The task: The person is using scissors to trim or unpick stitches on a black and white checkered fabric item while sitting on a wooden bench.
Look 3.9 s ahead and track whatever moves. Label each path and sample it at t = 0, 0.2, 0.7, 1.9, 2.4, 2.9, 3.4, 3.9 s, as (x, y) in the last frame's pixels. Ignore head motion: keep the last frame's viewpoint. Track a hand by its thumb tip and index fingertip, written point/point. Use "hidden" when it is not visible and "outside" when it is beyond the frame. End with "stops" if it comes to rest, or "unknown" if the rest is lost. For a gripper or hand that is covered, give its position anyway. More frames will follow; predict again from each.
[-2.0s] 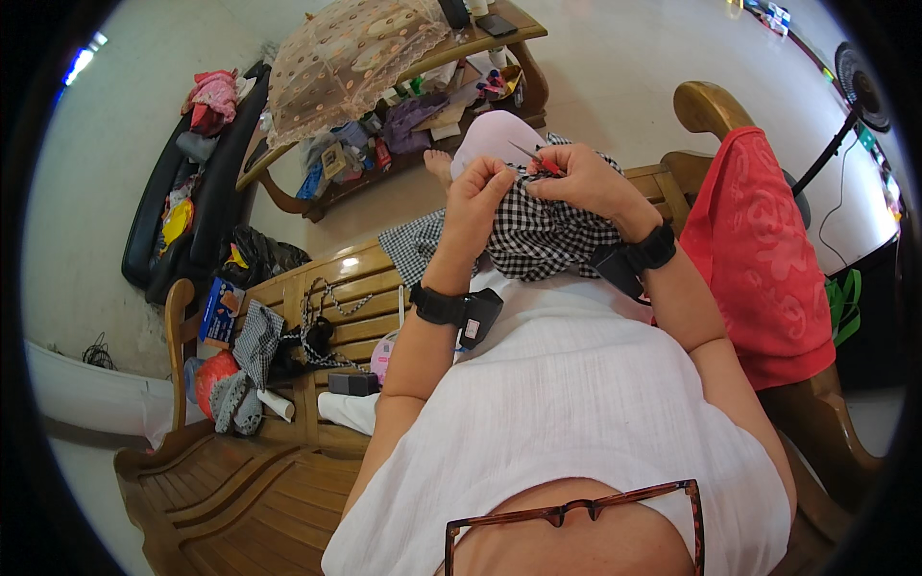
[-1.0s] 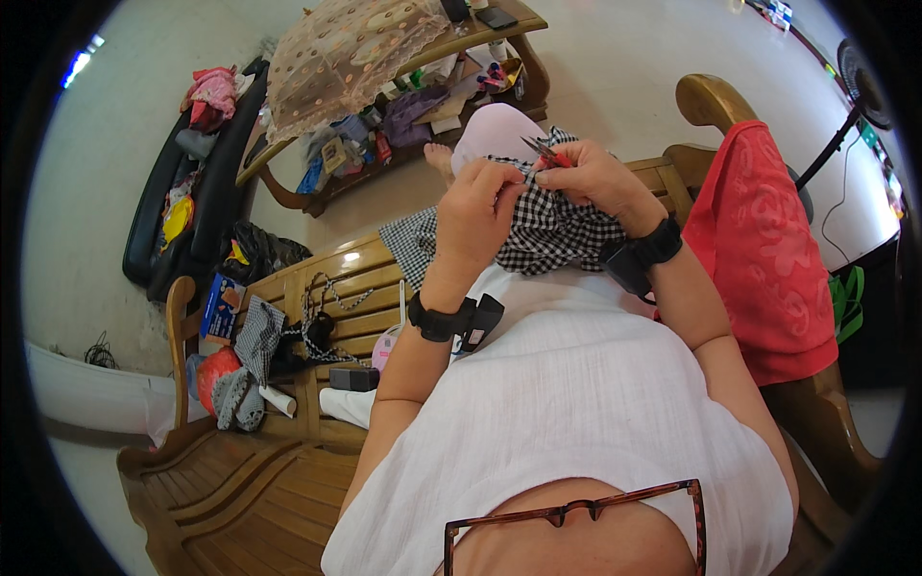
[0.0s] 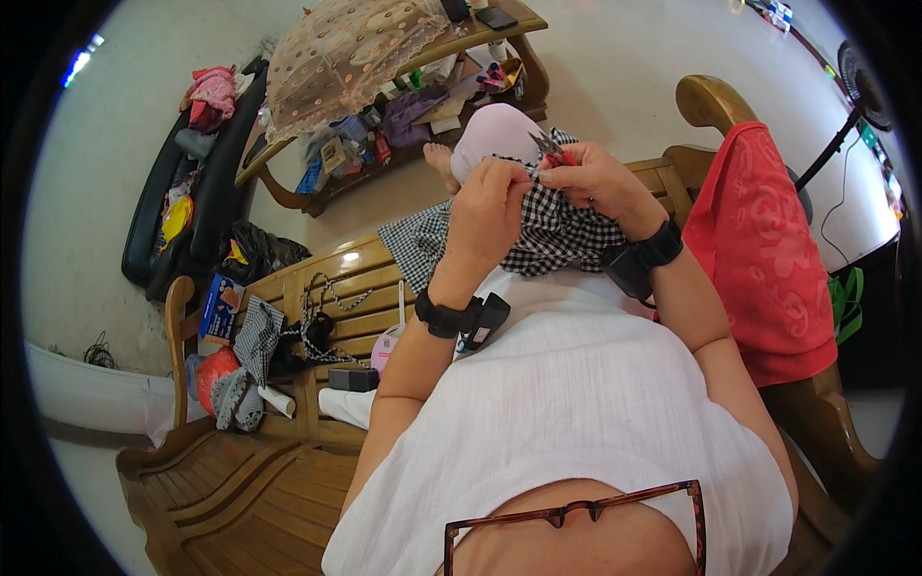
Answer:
red-handled thread snips: (556, 153) (563, 147) (559, 154) (565, 158) (574, 163) (586, 173) (576, 203) (587, 201)
left hand: (520, 179)/(518, 177) (500, 179)/(495, 174) (511, 179)/(507, 179) (485, 157)/(485, 161) (486, 156)/(494, 155) (483, 123)/(489, 123) (458, 47)/(461, 46) (437, 46)/(436, 49)
right hand: (546, 177)/(542, 172) (550, 170)/(547, 168) (547, 178)/(546, 174) (553, 183)/(554, 181) (556, 183)/(560, 180) (570, 190)/(575, 192) (567, 210)/(575, 212) (578, 207)/(583, 207)

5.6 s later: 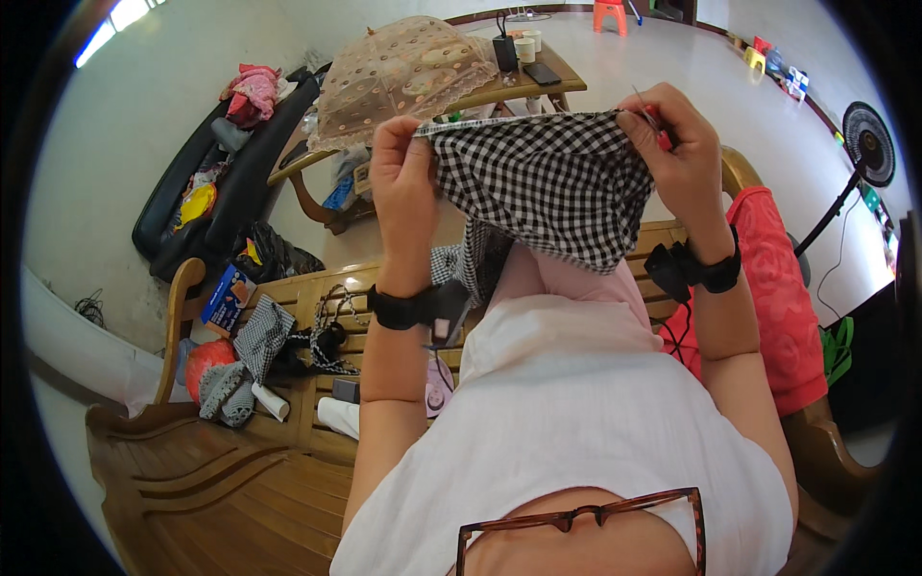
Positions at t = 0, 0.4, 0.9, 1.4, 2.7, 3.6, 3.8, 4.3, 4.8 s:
black and white checkered garment: (540, 187) (562, 245) (581, 252) (578, 254) stops
red-handled thread snips: (654, 124) (652, 154) (626, 169) (621, 176) (604, 191) (600, 204) stops
left hand: (427, 141)/(429, 129) (506, 200)/(508, 207) (576, 191)/(578, 186) (571, 195)/(578, 196) (561, 188)/(569, 184) (573, 208)/(572, 198) (570, 209)/(571, 204) (573, 214)/(574, 216) (561, 203)/(567, 210)
right hand: (623, 118)/(627, 112) (634, 156)/(635, 163) (608, 169)/(609, 172) (602, 178)/(602, 184) (604, 207)/(607, 183) (598, 216)/(603, 191) (596, 219)/(600, 192) stops

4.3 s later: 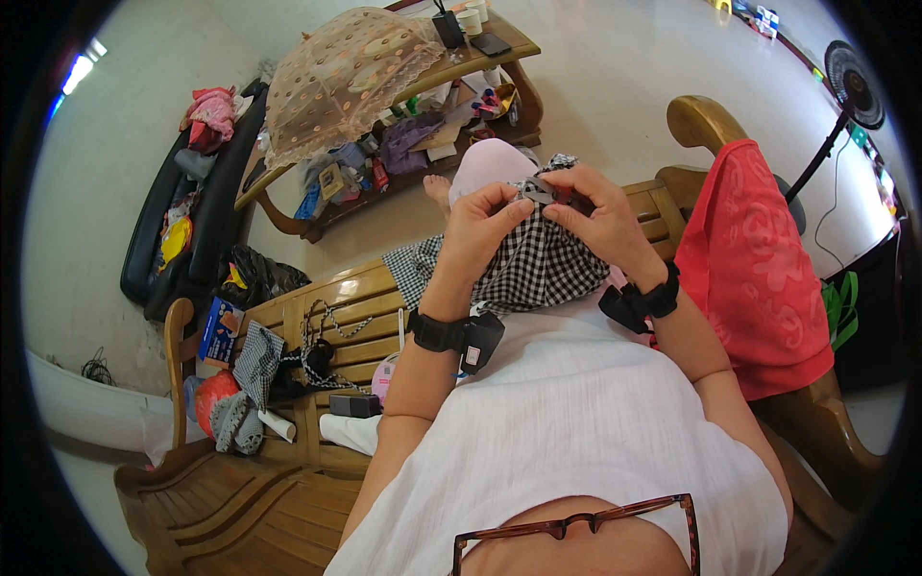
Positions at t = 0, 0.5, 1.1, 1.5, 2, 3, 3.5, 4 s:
red-handled thread snips: (553, 196) (552, 197) (559, 179) (561, 197) (560, 196) (571, 182) (558, 192) (558, 194)
left hand: (527, 205)/(529, 206) (511, 195)/(520, 201) (533, 202)/(541, 206) (512, 189)/(522, 190) stops
right hand: (551, 213)/(548, 183) (549, 215)/(548, 184) (548, 199)/(552, 169) (558, 212)/(560, 181) (557, 213)/(559, 182) (563, 198)/(566, 166) (554, 208)/(556, 176) (556, 209)/(558, 179)

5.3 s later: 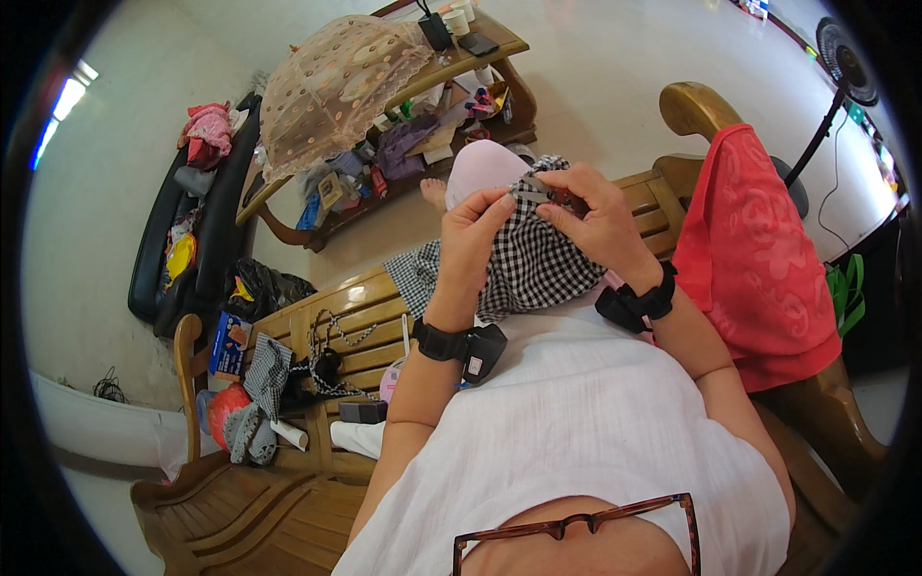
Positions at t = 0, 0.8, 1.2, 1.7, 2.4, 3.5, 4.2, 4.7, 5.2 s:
red-handled thread snips: (549, 194) (543, 198) (546, 192) (545, 194) (543, 197) (546, 200) (542, 197) (558, 173) (549, 173)
left hand: (508, 200)/(512, 190) (513, 203)/(514, 197) (498, 194)/(505, 189) (495, 195)/(503, 189) (500, 199)/(505, 196) (493, 198)/(502, 199) (493, 196)/(503, 197) (498, 197)/(506, 193) (521, 222)/(528, 210)
right hand: (547, 212)/(546, 181) (540, 212)/(539, 184) (541, 211)/(539, 181) (541, 210)/(541, 179) (540, 212)/(535, 178) (541, 216)/(539, 186) (539, 214)/(539, 184) (540, 186)/(544, 149) (542, 175)/(548, 164)

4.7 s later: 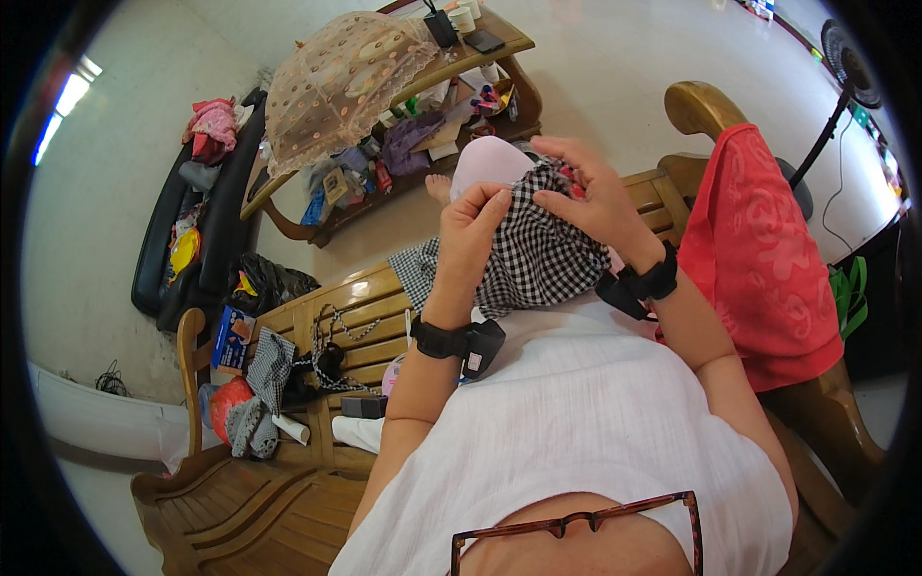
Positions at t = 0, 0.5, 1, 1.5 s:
black and white checkered garment: (537, 252) (535, 256) (517, 241) (460, 247)
red-handled thread snips: (562, 170) (553, 170) (581, 160) (501, 124)
left hand: (502, 193)/(510, 190) (525, 218)/(532, 207) (452, 178)/(458, 168) (399, 170)/(408, 149)
right hand: (544, 183)/(549, 146) (546, 172)/(553, 161) (537, 188)/(524, 178) (478, 157)/(467, 146)

